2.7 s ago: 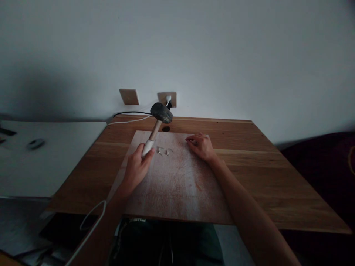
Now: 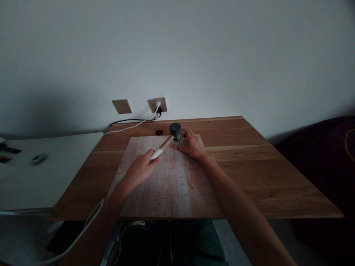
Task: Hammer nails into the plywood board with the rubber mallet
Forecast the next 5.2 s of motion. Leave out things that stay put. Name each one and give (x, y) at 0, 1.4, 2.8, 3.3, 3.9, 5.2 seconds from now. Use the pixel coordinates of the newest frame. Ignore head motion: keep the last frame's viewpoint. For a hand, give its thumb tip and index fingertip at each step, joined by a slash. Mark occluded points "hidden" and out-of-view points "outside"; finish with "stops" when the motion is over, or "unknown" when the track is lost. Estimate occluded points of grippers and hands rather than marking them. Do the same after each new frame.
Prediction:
rubber mallet with wooden handle: (169, 140) (171, 144) (149, 137) (149, 137) (150, 137) (152, 138)
left hand: (159, 158)/(155, 162) (161, 159)/(157, 163) (143, 159)/(140, 166) stops
right hand: (175, 148)/(180, 130) (175, 146)/(180, 130) (166, 151)/(165, 151) (171, 143)/(167, 141) (176, 141)/(172, 142) (173, 144)/(169, 146)

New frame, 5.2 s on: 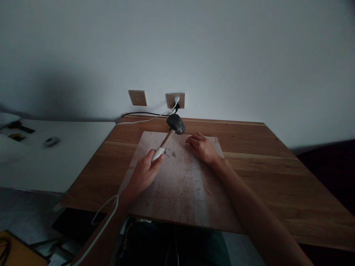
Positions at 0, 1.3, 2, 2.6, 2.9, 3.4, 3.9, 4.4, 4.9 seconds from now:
rubber mallet with wooden handle: (170, 134) (171, 135) (173, 137) (183, 144) (180, 142) (174, 143) (180, 141) (171, 139) (158, 136)
left hand: (162, 157)/(158, 162) (163, 157)/(158, 163) (164, 158)/(160, 164) (170, 160)/(167, 162) (167, 159)/(164, 162) (164, 162)/(160, 167) (168, 159)/(164, 163) (160, 159)/(157, 164) (151, 158)/(148, 164)
right hand: (189, 144)/(184, 145) (188, 143)/(185, 137) (188, 144)/(188, 145) (184, 147)/(193, 125) (185, 147)/(189, 129) (188, 143)/(186, 142) (185, 147)/(188, 129) (187, 144)/(186, 139) (186, 142)/(186, 140)

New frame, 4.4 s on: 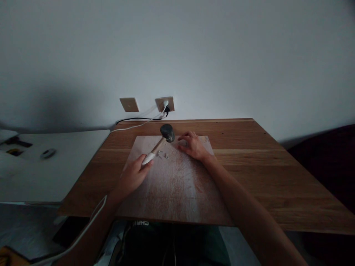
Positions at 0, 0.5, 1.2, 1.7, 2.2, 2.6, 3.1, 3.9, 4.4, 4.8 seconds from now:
rubber mallet with wooden handle: (161, 141) (148, 140) (148, 141) (148, 141) (148, 141) (149, 142) (150, 142) (152, 143) stops
left hand: (152, 162)/(149, 166) (142, 161)/(140, 167) (142, 162)/(141, 166) (143, 162)/(142, 167) (143, 163)/(142, 169) (143, 163)/(139, 169) (144, 163)/(141, 170) (145, 163)/(143, 168) stops
right hand: (178, 145)/(177, 141) (177, 144)/(177, 141) (165, 159)/(168, 161) (165, 157)/(167, 158) (171, 145)/(171, 146) (172, 144)/(172, 145) (173, 145)/(172, 144) stops

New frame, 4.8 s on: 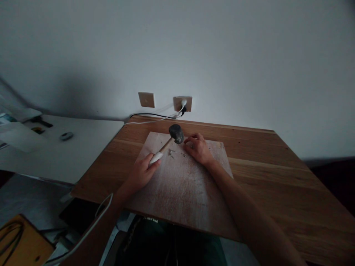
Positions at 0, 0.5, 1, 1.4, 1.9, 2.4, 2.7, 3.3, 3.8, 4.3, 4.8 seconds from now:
rubber mallet with wooden handle: (169, 142) (172, 140) (176, 141) (167, 137) (177, 142) (173, 138) (164, 144) (160, 141) stops
left hand: (159, 161)/(156, 165) (161, 158)/(158, 162) (165, 157)/(161, 161) (157, 154)/(154, 158) (165, 158)/(161, 162) (161, 156)/(158, 160) (153, 161)/(151, 163) stops
right hand: (185, 145)/(184, 142) (182, 147)/(185, 136) (180, 148)/(187, 130) (186, 144)/(183, 143) (181, 148)/(186, 133) (184, 146)/(183, 140) (185, 144)/(184, 145) (185, 156)/(185, 156) (181, 140)/(179, 140) (178, 144)/(176, 144) (179, 144)/(177, 144)

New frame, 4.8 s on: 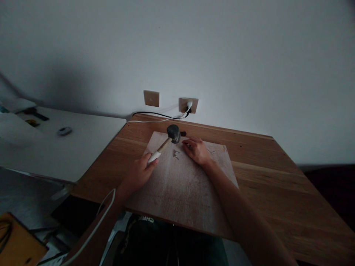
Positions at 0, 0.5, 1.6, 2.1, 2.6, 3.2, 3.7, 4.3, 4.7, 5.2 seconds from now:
rubber mallet with wooden handle: (168, 142) (168, 142) (169, 143) (175, 140) (176, 143) (170, 138) (170, 141) (178, 144) (167, 137) (158, 132)
left hand: (157, 160)/(155, 163) (157, 161)/(154, 165) (157, 161)/(155, 164) (161, 158)/(159, 162) (163, 156)/(161, 160) (158, 155)/(156, 159) (158, 158)/(156, 163) (165, 158)/(161, 164) (159, 156)/(156, 164) (152, 152)/(152, 159)
right hand: (184, 145)/(181, 145) (183, 145)/(183, 146) (183, 145)/(182, 145) (178, 147)/(188, 127) (178, 148)/(189, 126) (182, 146)/(181, 139) (182, 145)/(181, 142) (178, 147)/(189, 126) (183, 144)/(181, 140) (178, 151)/(178, 151)

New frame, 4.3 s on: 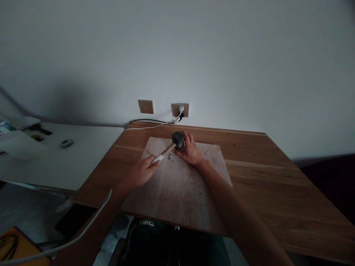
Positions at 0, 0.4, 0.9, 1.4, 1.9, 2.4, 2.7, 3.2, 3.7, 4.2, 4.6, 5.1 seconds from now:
rubber mallet with wooden handle: (171, 147) (161, 142) (151, 138) (156, 139) (156, 140) (157, 139) (158, 140) (159, 141) (160, 141) (160, 142) (162, 142) (163, 145)
left hand: (159, 161)/(156, 167) (153, 160)/(151, 167) (147, 157)/(148, 164) (151, 162)/(151, 163) (151, 163)/(151, 163) (151, 163)/(152, 163) (152, 163)/(152, 162) (153, 163)/(152, 163) (154, 164)/(152, 165) (153, 163)/(153, 164) (154, 164)/(153, 164) (154, 165)/(152, 168)
right hand: (173, 151)/(181, 129) (177, 147)/(175, 144) (173, 154)/(173, 154) (179, 142)/(173, 138) (172, 146)/(170, 146) (172, 148)/(171, 147) (172, 147)/(170, 147) (172, 146)/(172, 148) (172, 149)/(171, 146) (171, 148)/(172, 147) (172, 146)/(172, 147) (168, 147)/(176, 134)

